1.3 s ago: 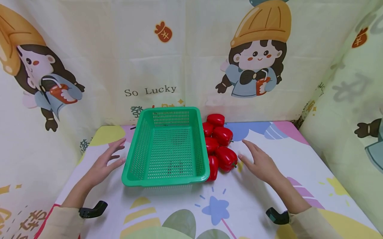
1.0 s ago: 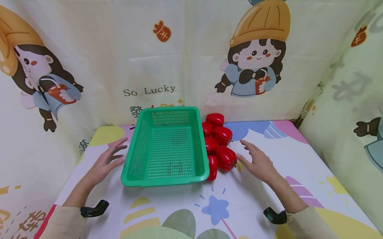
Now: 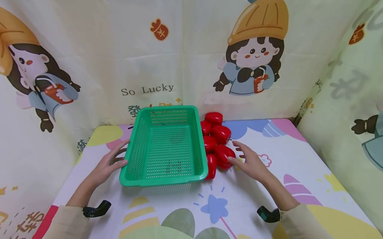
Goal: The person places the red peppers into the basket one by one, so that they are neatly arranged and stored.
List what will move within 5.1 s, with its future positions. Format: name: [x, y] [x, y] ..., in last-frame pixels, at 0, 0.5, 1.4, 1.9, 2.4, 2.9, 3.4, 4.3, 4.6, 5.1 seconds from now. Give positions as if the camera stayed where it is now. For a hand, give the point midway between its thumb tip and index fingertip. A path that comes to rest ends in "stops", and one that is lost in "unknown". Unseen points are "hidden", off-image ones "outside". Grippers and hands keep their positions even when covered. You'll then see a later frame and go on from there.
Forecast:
red bell pepper: [224, 157] [224, 157] [224, 157] [225, 156] [226, 155] [229, 151] [228, 147] [226, 142] [225, 140] [223, 139]

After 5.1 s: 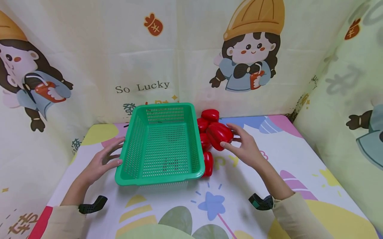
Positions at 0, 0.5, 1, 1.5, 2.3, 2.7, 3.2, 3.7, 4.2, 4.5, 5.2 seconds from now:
red bell pepper: [220, 136] [217, 135] [214, 134] [212, 134] [206, 132] [203, 132] [199, 132] [196, 133] [192, 134] [190, 135] [185, 137]
right hand: [224, 135] [221, 134] [219, 133] [217, 132] [211, 130] [207, 131] [204, 131] [200, 131] [196, 133] [194, 134] [189, 136]

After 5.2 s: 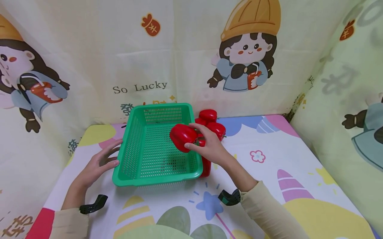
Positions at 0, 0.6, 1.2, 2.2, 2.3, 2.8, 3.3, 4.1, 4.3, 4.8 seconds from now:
red bell pepper: [183, 137] [180, 140] [178, 142] [176, 146] [176, 146] [174, 148] [173, 155] [173, 162] stops
right hand: [187, 136] [184, 139] [181, 141] [177, 144] [177, 145] [174, 147] [172, 155] [171, 159] [171, 156] [175, 153]

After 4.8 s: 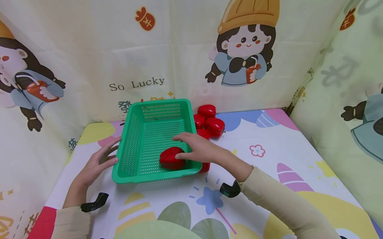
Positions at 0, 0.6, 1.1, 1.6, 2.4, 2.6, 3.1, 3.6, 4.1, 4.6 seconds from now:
right hand: [173, 150] [180, 148] [184, 146] [188, 142] [197, 138] [199, 137] [202, 135] [205, 133] [208, 132] [210, 131]

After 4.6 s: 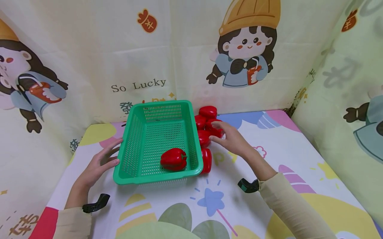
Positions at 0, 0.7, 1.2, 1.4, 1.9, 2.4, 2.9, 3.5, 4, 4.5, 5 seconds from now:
right hand: [211, 132] [214, 131] [215, 130] [215, 129] [216, 128] [218, 127] stops

